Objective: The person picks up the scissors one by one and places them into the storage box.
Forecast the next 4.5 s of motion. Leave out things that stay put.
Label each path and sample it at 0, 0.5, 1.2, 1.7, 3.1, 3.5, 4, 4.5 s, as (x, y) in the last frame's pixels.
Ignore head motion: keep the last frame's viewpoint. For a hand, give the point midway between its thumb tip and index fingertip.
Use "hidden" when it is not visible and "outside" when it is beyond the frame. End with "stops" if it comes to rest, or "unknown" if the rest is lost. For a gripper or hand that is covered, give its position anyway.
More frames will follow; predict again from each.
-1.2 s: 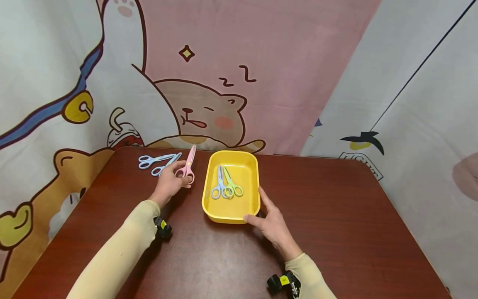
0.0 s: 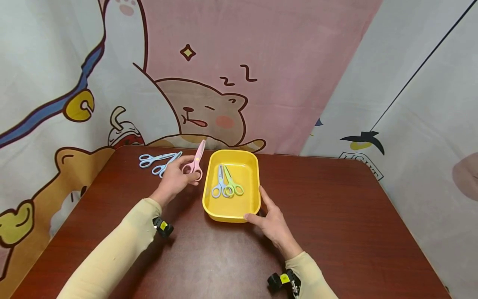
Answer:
pink scissors: (196, 161) (200, 162) (204, 163) (207, 162) (222, 159) (227, 159) (232, 160) (235, 160)
left hand: (203, 166) (207, 166) (210, 166) (214, 167) (228, 164) (234, 163) (238, 164) (242, 163)

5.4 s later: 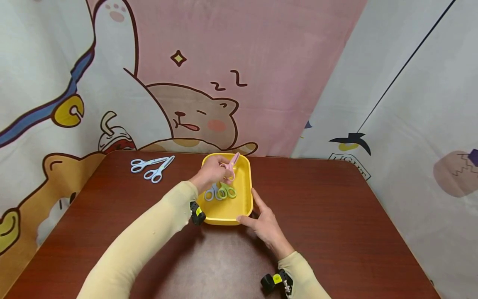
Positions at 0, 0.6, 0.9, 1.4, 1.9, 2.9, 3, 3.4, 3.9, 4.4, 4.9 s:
pink scissors: (230, 167) (231, 169) (231, 174) (232, 177) (231, 178) (232, 184) stops
left hand: (237, 169) (237, 173) (237, 174) (238, 181) (235, 185) (232, 177) (231, 177) (232, 175) (230, 176) (220, 174) (208, 174)

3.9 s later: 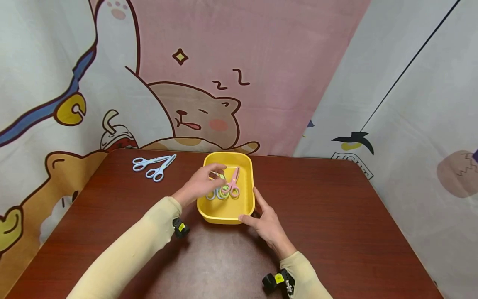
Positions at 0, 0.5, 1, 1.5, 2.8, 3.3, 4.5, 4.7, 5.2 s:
left hand: (232, 175) (222, 174) (210, 173) (200, 173) (172, 171) (168, 170) stops

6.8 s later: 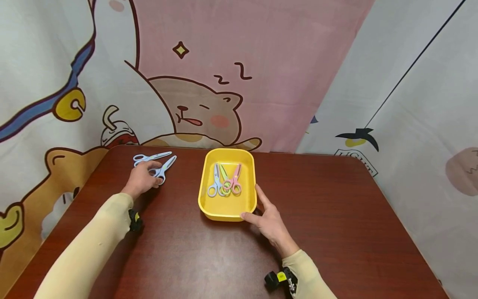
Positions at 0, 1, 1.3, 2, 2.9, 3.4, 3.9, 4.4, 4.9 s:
light blue scissors: (163, 169) (170, 170) (171, 170) (173, 169) (181, 167) (186, 167) (192, 167) (198, 167) (204, 167)
left hand: (166, 175) (172, 175) (174, 174) (176, 173) (184, 170) (190, 170) (196, 171) (202, 171) (207, 172)

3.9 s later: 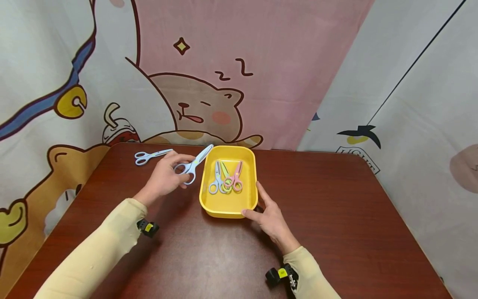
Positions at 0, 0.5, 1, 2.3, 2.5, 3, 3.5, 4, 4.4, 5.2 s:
light blue scissors: (193, 164) (199, 164) (205, 165) (218, 166) (220, 166) (223, 167) (225, 168) stops
left hand: (197, 168) (203, 168) (208, 169) (222, 169) (223, 169) (227, 170) (230, 171) stops

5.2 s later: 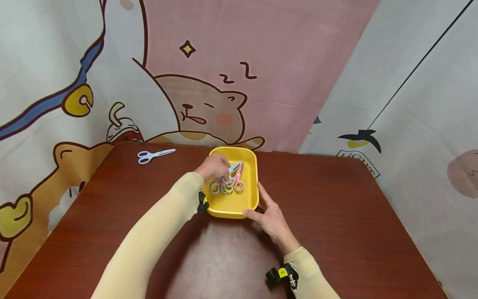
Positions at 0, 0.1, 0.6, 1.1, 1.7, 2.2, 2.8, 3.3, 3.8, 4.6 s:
left hand: (233, 173) (233, 173) (233, 173) (233, 173) (233, 174) (234, 173) (232, 172) (228, 169) (219, 167) (201, 162)

